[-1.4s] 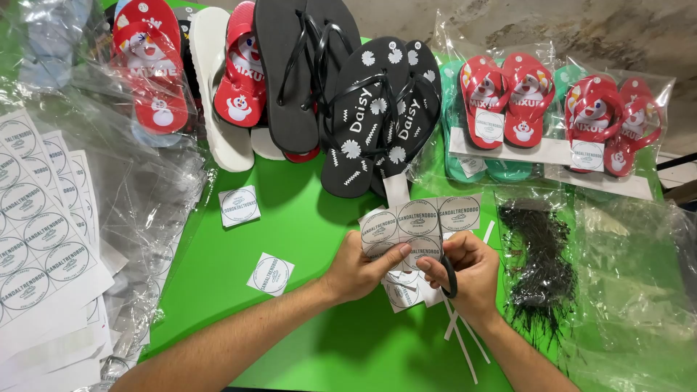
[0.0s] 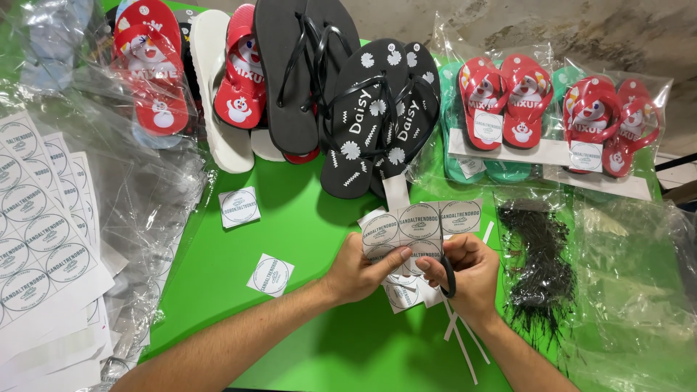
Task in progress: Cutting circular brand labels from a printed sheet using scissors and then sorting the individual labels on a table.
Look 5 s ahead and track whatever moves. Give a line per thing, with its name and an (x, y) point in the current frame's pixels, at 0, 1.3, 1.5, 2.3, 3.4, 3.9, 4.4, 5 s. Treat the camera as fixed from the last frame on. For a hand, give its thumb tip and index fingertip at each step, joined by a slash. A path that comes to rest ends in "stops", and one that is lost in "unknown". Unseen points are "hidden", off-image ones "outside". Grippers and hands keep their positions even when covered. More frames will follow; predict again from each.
small sheet of printed circular labels: (405, 233) (407, 235) (408, 235) (408, 237) (409, 238) (409, 237) (409, 238) (391, 219)
left hand: (409, 251)/(412, 251) (412, 255)/(413, 259) (412, 255)/(413, 259) (413, 257)/(415, 260) (413, 256)/(414, 258) (416, 265)/(423, 260) (417, 263)/(418, 267) (402, 243)/(409, 239)

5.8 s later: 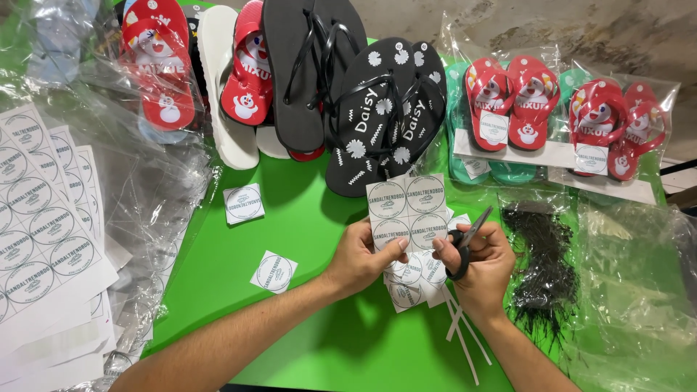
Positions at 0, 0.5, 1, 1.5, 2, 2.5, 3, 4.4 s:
black-handled scissors: (463, 244) (429, 268) stops
small sheet of printed circular labels: (407, 212) (380, 192) (380, 194) (389, 200) (389, 198) (389, 198) (391, 201) (393, 204)
left hand: (407, 240)/(407, 251) (392, 225)/(394, 240) (393, 228)/(394, 248) (399, 235)/(394, 250) (400, 234)/(391, 254) stops
right hand: (433, 241)/(458, 228) (407, 282)/(414, 261) (403, 284)/(404, 272) stops

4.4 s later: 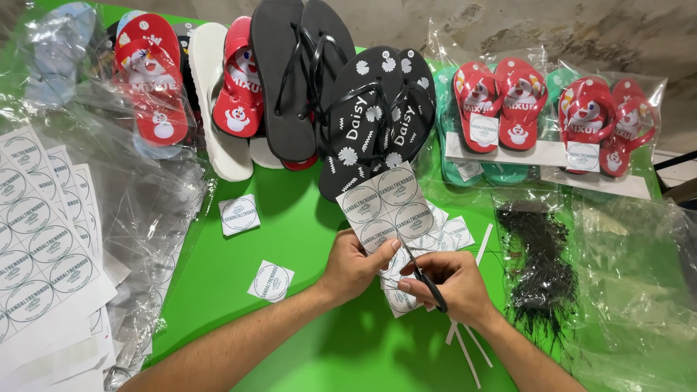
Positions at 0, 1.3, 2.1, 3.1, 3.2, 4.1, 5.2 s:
small sheet of printed circular labels: (386, 209) (385, 210) (388, 212) (385, 215) (386, 215) (390, 219) (391, 223)
left hand: (396, 243)/(386, 261) (397, 244)/(383, 266) (399, 247)/(375, 268) (388, 236)/(379, 261) (389, 237)/(380, 259) (391, 240)/(393, 245) (393, 241)/(396, 246)

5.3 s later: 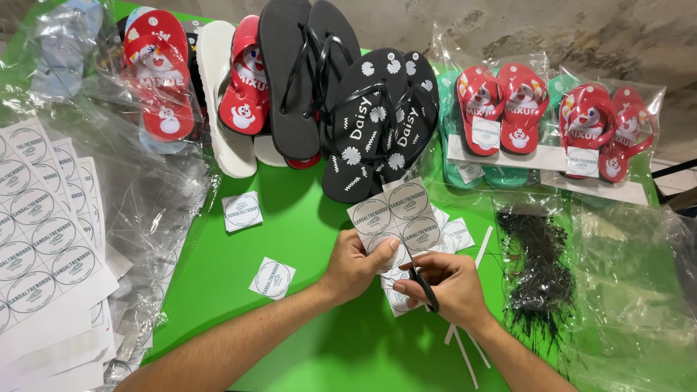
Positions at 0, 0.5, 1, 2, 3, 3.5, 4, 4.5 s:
black-handled scissors: (416, 275) (417, 276) (418, 277) (419, 276) (420, 277) (418, 278) (417, 274) (432, 256)
small sheet of printed circular labels: (394, 222) (392, 223) (393, 224) (397, 228) (397, 229) (392, 231) (385, 212) (382, 206)
left hand: (395, 241)/(397, 246) (390, 240)/(386, 254) (390, 239)/(398, 235) (393, 240)/(398, 242) (393, 242)/(399, 243) (387, 235)/(390, 246) (373, 219)/(382, 200) (388, 226)/(382, 216)
right hand: (395, 289)/(401, 273) (395, 289)/(405, 273) (397, 290)/(414, 272) (399, 289)/(417, 273) (400, 290)/(418, 274) (397, 288)/(417, 277) (397, 284)/(413, 269) (412, 262)/(426, 254)

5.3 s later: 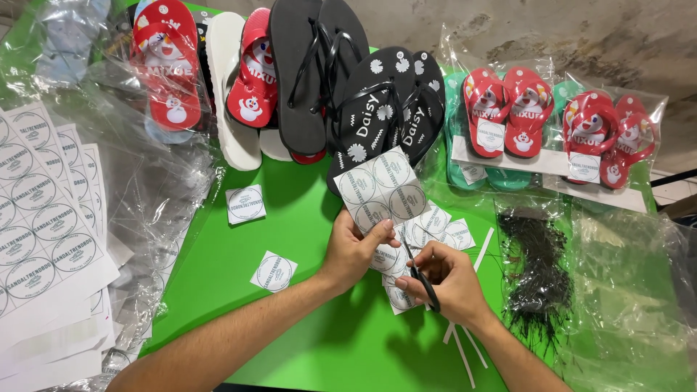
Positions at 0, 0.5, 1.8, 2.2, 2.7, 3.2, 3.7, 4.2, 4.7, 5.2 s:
small sheet of printed circular labels: (381, 193) (386, 200) (387, 201) (386, 201) (387, 204) (390, 206) stops
left hand: (391, 221)/(391, 220) (398, 231)/(393, 230) (400, 233)/(391, 229) (400, 234)/(387, 223) (401, 236)/(392, 248) (403, 239)/(388, 256) (403, 241)/(390, 255) (403, 241)/(390, 259) (404, 242)/(395, 252) (404, 244)/(396, 250)

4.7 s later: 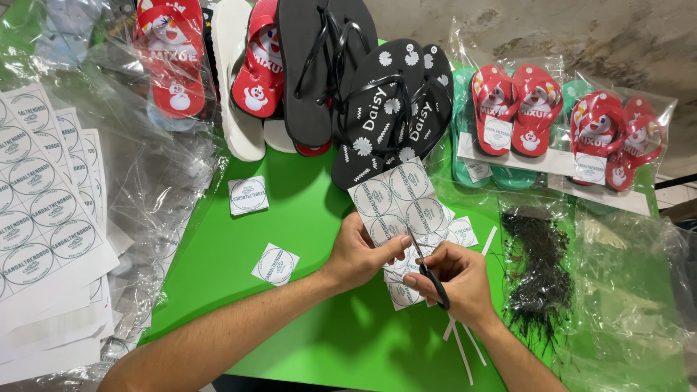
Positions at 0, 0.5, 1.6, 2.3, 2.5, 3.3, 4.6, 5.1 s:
small sheet of printed circular labels: (397, 204) (399, 206) (403, 211) (405, 212) (405, 212) (407, 216) stops
left hand: (409, 238)/(400, 248) (410, 240)/(401, 246) (412, 244)/(403, 253) (414, 246)/(404, 251) (415, 246)/(404, 260) (415, 249)/(400, 250) (418, 254)/(412, 246) (417, 254)/(414, 237)

